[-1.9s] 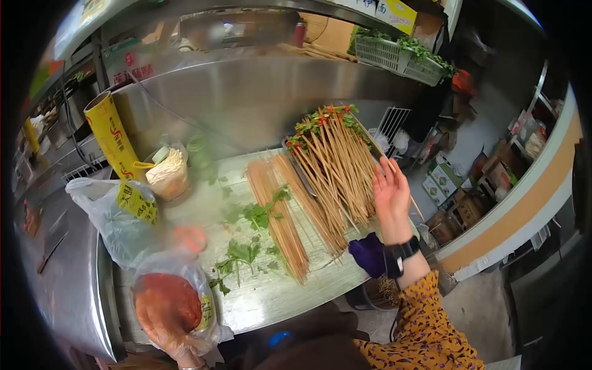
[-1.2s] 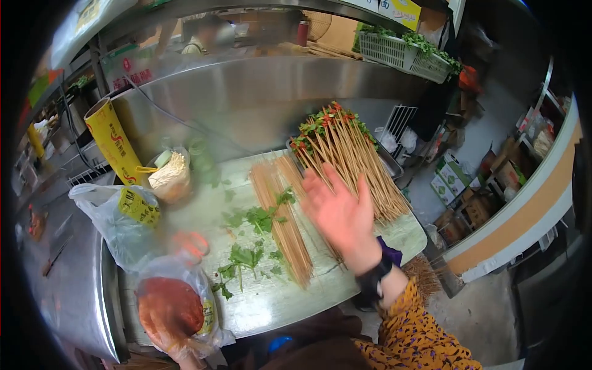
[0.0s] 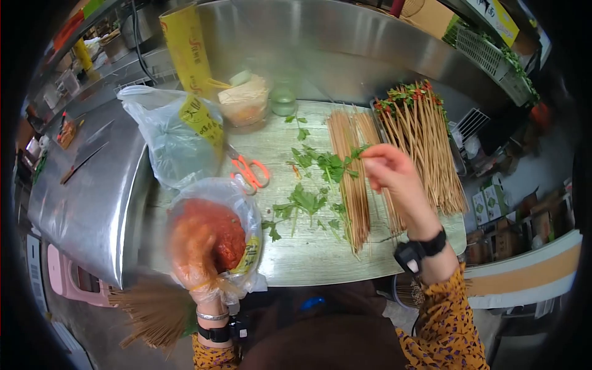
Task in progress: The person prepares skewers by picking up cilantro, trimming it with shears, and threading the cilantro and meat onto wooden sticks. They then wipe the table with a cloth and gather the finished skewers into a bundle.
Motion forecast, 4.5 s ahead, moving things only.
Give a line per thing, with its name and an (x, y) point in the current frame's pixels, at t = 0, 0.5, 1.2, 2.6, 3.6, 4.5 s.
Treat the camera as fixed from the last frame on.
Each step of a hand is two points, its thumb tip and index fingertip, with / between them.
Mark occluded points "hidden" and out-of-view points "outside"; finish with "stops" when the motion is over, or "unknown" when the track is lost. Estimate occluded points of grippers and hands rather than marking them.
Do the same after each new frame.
leafy cilantro sprig: (307, 201) (307, 201) (307, 201) (307, 201) (342, 216) (330, 198)
right hand: (369, 161)/(365, 157) (308, 158)/(291, 160) (240, 321)/(217, 325) (350, 179)/(346, 175) (347, 196)/(346, 194) (348, 132)/(356, 132)

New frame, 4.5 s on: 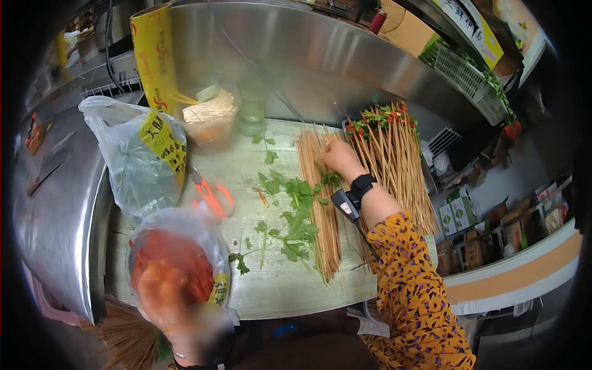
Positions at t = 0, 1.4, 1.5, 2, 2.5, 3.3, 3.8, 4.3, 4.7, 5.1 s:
long-stemmed cilantro sprig: (329, 178) (278, 302) (285, 306) (286, 298) (273, 281) (254, 296) (233, 311) (257, 299) stops
left hand: (166, 282)/(151, 265) (262, 299)/(256, 285) (274, 301)/(269, 291) (258, 294)/(255, 283) (227, 289)/(225, 284) (237, 297)/(231, 293) (232, 306)/(225, 292) (140, 293)/(139, 285) (155, 271)/(146, 266) (138, 270)/(140, 268)
right hand: (319, 156)/(327, 156) (272, 277)/(276, 267) (271, 283)/(279, 275) (272, 271)/(278, 264) (287, 247)/(293, 234) (256, 296)/(252, 283) (248, 300)/(252, 294) (273, 293)/(276, 288) stops

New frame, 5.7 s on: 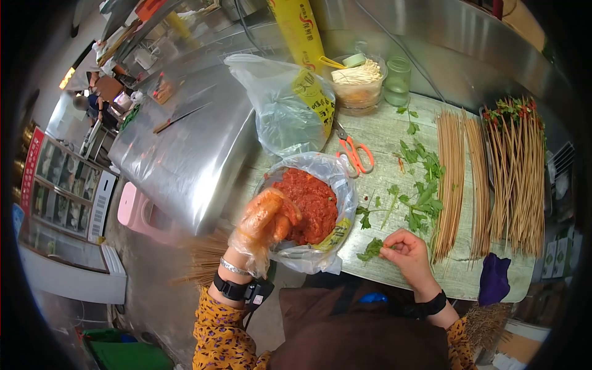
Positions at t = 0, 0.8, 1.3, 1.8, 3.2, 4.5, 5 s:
orange-handled shears: (352, 150) (352, 150) (352, 150) (352, 150) (352, 150) (352, 150) (363, 155)
long-stemmed cilantro sprig: (372, 250) (370, 248) (369, 249) (369, 251) (402, 239) hidden (402, 231)
left hand: (272, 197)/(286, 207) (297, 213)/(302, 211) (299, 216)/(299, 213) (289, 209)/(291, 208) (261, 198)/(259, 187) (261, 204)/(260, 194) (261, 203)/(260, 193)
right hand: (383, 252)/(387, 245) (382, 252)/(386, 247) (382, 253)/(386, 246) (380, 253)/(384, 247) (402, 225)/(403, 221) (330, 191)/(332, 185) (365, 160)/(371, 148)

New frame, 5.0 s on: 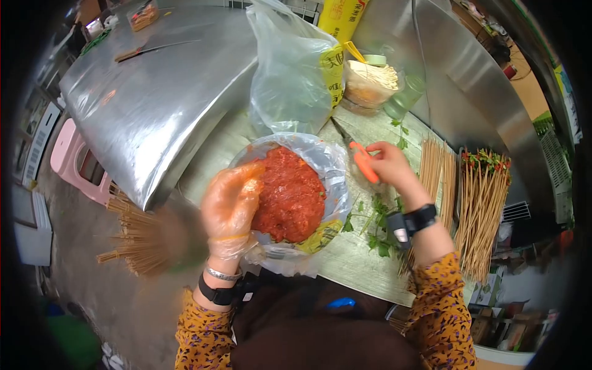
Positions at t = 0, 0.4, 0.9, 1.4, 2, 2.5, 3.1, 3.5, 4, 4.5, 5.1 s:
orange-handled shears: (361, 156) (388, 263) (344, 268) (342, 263) (376, 267) (373, 290) (269, 313) (304, 307) (343, 302) (379, 158) (366, 140)
right hand: (365, 163)/(370, 151) (399, 280)/(375, 259) (346, 281)/(331, 269) (343, 276)/(330, 271) (379, 284)/(367, 278) (378, 317)/(361, 288) (272, 340)/(255, 314) (306, 331)/(290, 307) (344, 327)/(327, 297) (382, 168)/(391, 157) (432, 216)/(431, 213)

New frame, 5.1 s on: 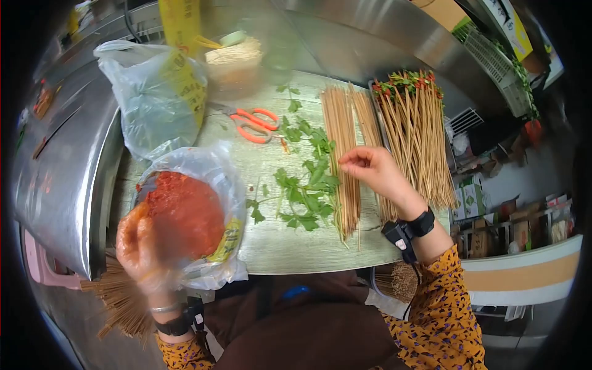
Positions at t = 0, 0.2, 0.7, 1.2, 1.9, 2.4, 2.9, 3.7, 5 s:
long-stemmed cilantro sprig: (299, 216) (299, 216) (299, 216) (299, 216) (324, 187) (290, 212) (307, 240) (298, 228) (277, 234)
leafy cilantro sprig: (310, 190) (310, 190) (310, 190) (310, 190) (323, 155) (287, 195) hidden hidden hidden
left hand: (143, 220)/(138, 206) (144, 221)/(144, 209) (145, 222)/(144, 209) (147, 221)/(145, 209) (145, 220)/(140, 207) (224, 255)/(208, 205) (301, 252)/(302, 243) (280, 238)/(277, 215) (148, 246)/(144, 236)
right hand: (345, 168)/(343, 164) (342, 190)/(340, 185) (349, 167)/(348, 164) (306, 200)/(308, 184) (331, 167)/(332, 160) (303, 202)/(299, 188) (318, 247)/(312, 232) (310, 244)/(305, 214) (281, 237)/(281, 230)

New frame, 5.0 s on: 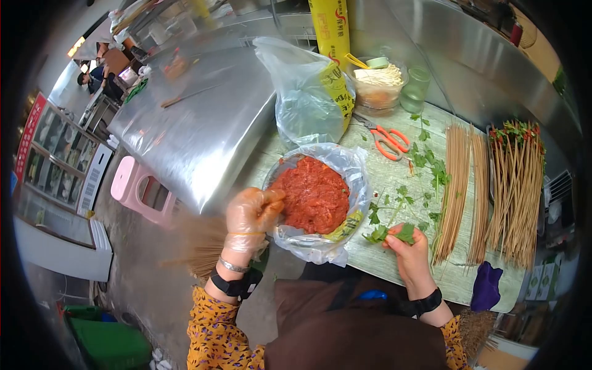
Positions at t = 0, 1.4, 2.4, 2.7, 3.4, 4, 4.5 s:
long-stemmed cilantro sprig: (387, 235) (388, 236) (379, 226) (339, 233) (358, 214) (345, 201) (343, 200)
bare wooden skewer: hidden hidden hidden hidden hidden (473, 194) (486, 168)
piece of marinated red meat: hidden hidden hidden (323, 217) (334, 223) (330, 211) (329, 212)
left hand: (279, 205)/(279, 196) (298, 192)/(301, 186) (305, 197)/(309, 190) (317, 207)/(322, 202) (343, 230)/(344, 211) (329, 211)/(331, 195) (327, 209)/(328, 194)
right hand: (389, 237)/(391, 233) (390, 240)/(393, 235) (388, 235)/(389, 226) (351, 237)/(353, 229) (349, 222)/(355, 212) (467, 197)/(471, 202) (474, 190)/(473, 194)

